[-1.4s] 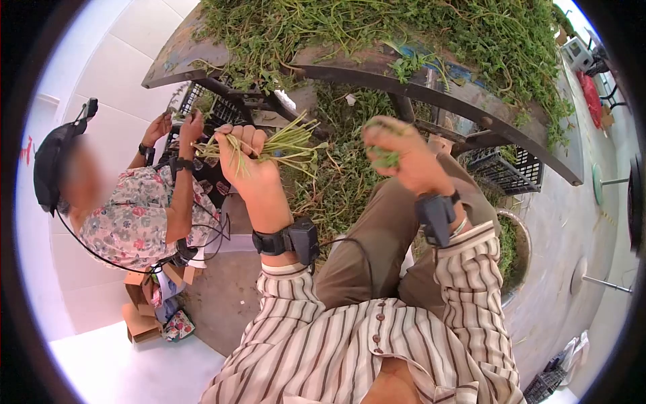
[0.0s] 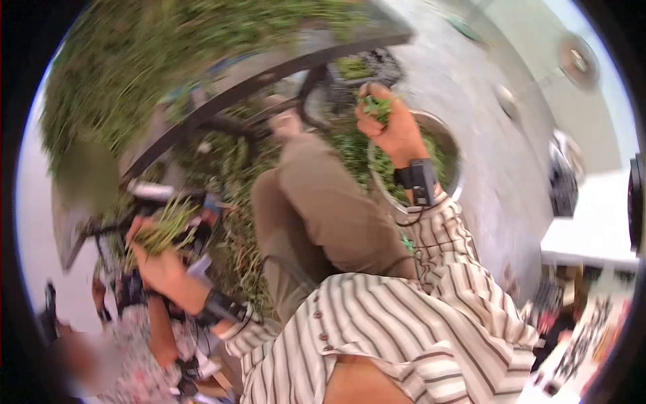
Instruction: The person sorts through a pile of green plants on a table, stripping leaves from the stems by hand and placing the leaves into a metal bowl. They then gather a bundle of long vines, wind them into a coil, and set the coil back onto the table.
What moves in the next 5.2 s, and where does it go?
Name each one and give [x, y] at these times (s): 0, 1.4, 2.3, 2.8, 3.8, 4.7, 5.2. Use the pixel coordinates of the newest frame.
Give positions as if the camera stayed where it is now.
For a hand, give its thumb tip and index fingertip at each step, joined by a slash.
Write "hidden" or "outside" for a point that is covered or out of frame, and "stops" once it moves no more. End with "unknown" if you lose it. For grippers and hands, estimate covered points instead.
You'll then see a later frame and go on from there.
bundle of stripped green stems: [165, 228] [199, 227] [191, 215] [183, 241] [189, 197] [190, 191] [188, 186]
left hand: [132, 243]/[134, 229] [152, 239]/[157, 221] [162, 216]/[168, 208] [152, 233]/[157, 230] [171, 208]/[173, 195] [142, 238]/[149, 235] [145, 231]/[158, 228]
right hand: [376, 90]/[368, 91] [175, 235]/[177, 229] [180, 210]/[181, 206] [178, 177]/[180, 183] [183, 201]/[181, 199] [186, 198]/[192, 199] [183, 191]/[189, 197]

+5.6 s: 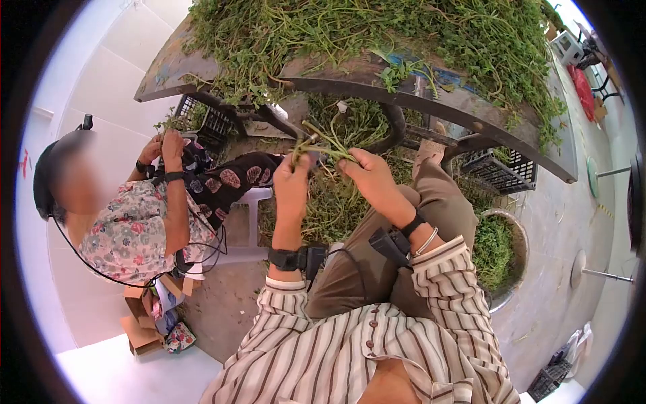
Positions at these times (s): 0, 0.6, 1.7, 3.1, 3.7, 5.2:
bundle of stripped green stems: [331, 148] [329, 143] [357, 116] outside hidden hidden
long vine plant with pinkish root: hidden hidden hidden outside outside [350, 4]
left hand: [309, 154]/[312, 154] [296, 150]/[308, 147] [333, 159]/[336, 145] [288, 176]/[298, 169] [275, 180]/[285, 175] [282, 181]/[291, 175]
right hand: [343, 164]/[346, 170] [341, 162]/[339, 161] [380, 153]/[372, 151] [519, 177]/[510, 177] outside [393, 77]/[386, 54]

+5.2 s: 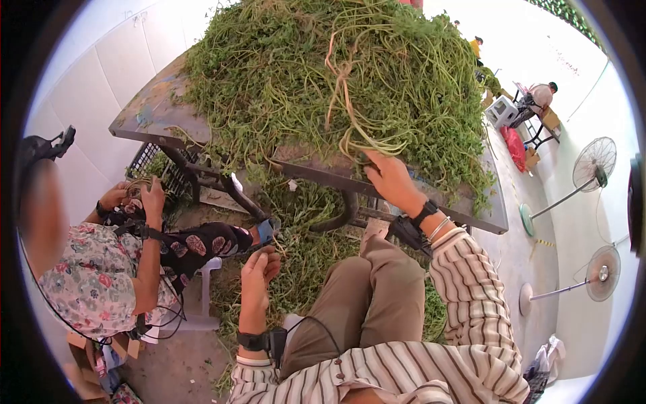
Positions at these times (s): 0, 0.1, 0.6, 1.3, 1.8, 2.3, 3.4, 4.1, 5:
long vine plant with pinkish root: [350, 109] [352, 114] [341, 131] [342, 118] [337, 126] [338, 122] [347, 152] stops
bunch of long leafy green stems: hidden hidden hidden hidden [438, 101] [520, 92] [320, 235] [298, 255] [293, 248]
left hand: [264, 254]/[271, 250] [268, 250]/[275, 246] [303, 199]/[311, 193] [347, 150]/[343, 143] [329, 144]/[334, 152] [326, 142]/[331, 147] [301, 250]/[298, 231] [300, 265]/[298, 258] [293, 257]/[293, 250]
right hand: [368, 172]/[363, 152] [372, 174]/[367, 151] [385, 174]/[385, 166] [362, 154]/[366, 145] [459, 88]/[455, 87] [557, 88]/[551, 87] [327, 243]/[322, 233] [328, 246]/[324, 234] [301, 266]/[294, 251]

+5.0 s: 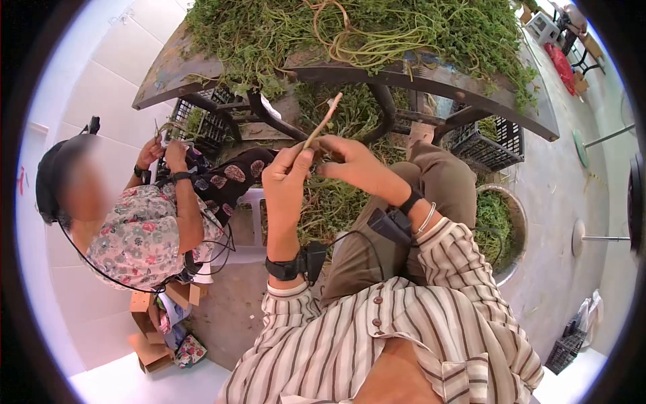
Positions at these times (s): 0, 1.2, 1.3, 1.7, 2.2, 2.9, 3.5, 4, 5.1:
bunch of long leafy green stems: [309, 143] [303, 151] [300, 153] [313, 138] [330, 138] [279, 166] [299, 151] [306, 143] [325, 125]
left hand: [307, 152]/[310, 146] [305, 162]/[303, 158] [302, 165]/[300, 162] [305, 164]/[306, 160] [313, 172]/[311, 164] [258, 150]/[262, 148] [294, 153]/[294, 147] [295, 160]/[295, 153] [297, 141]/[287, 125]
right hand: [320, 161]/[313, 149] [321, 160]/[323, 161] [344, 130]/[344, 130] [354, 123]/[352, 132] [333, 133]/[341, 134] [348, 122]/[353, 112] [311, 168]/[312, 162] [322, 149]/[326, 145] [323, 137]/[321, 142]

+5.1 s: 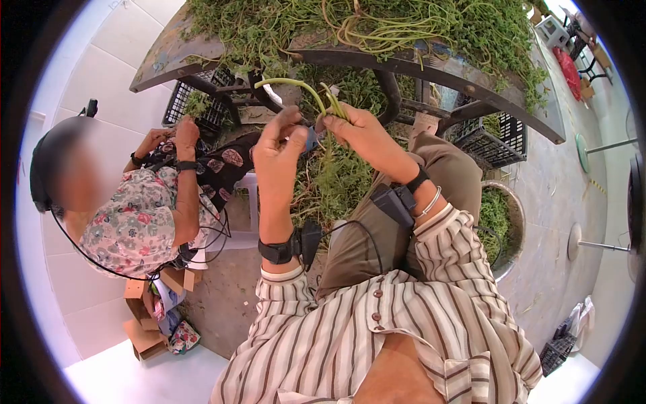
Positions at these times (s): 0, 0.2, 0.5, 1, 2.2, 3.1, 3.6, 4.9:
bunch of long leafy green stems: [331, 111] [328, 114] [322, 117] [314, 125] [286, 136] [287, 131] [279, 130] [275, 141]
left hand: [301, 127]/[290, 109] [328, 145]/[319, 119] [329, 143]/[322, 114] [330, 148]/[332, 141] [299, 132]/[307, 131] [292, 122]/[299, 133] [291, 126]/[300, 134] [271, 128]/[288, 137]
right hand: [329, 124]/[326, 129] [323, 123]/[319, 124] [320, 127]/[312, 123] [312, 126]/[306, 127] [322, 153]/[318, 141] [339, 172]/[346, 184] [347, 161]/[352, 162] [339, 157]/[339, 152]

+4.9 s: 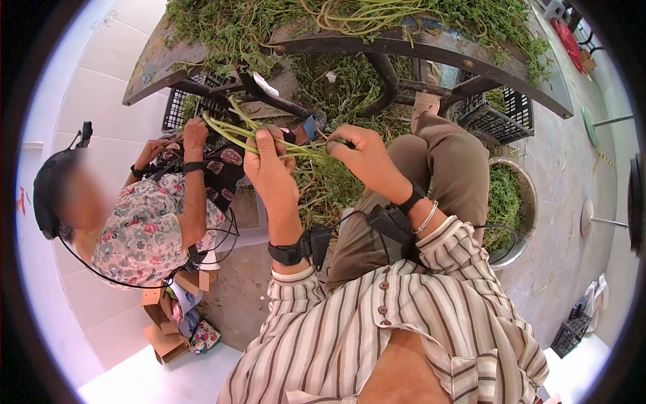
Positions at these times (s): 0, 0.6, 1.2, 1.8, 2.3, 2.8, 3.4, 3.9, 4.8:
bunch of long leafy green stems: [264, 141] [282, 140] [238, 150] [256, 146] [270, 150] [273, 155] [212, 164] [232, 154] [217, 161]
handful of green leaves: hidden hidden [355, 136] hidden hidden hidden [369, 101] [354, 145] [361, 110]
left hand: [257, 130]/[276, 136] [283, 131]/[296, 146] [225, 137]/[245, 144] [251, 134]/[268, 148] [268, 144]/[287, 157] [272, 145]/[290, 159] [194, 151]/[220, 159] [215, 146]/[232, 147] [193, 166]/[215, 160]
right hand: [333, 150]/[333, 144] [333, 141]/[335, 136] [353, 121]/[339, 117] [317, 156]/[311, 145] [315, 145]/[312, 142] [318, 141]/[316, 137] [365, 103]/[371, 115] [348, 125]/[340, 132] [361, 119]/[367, 125]

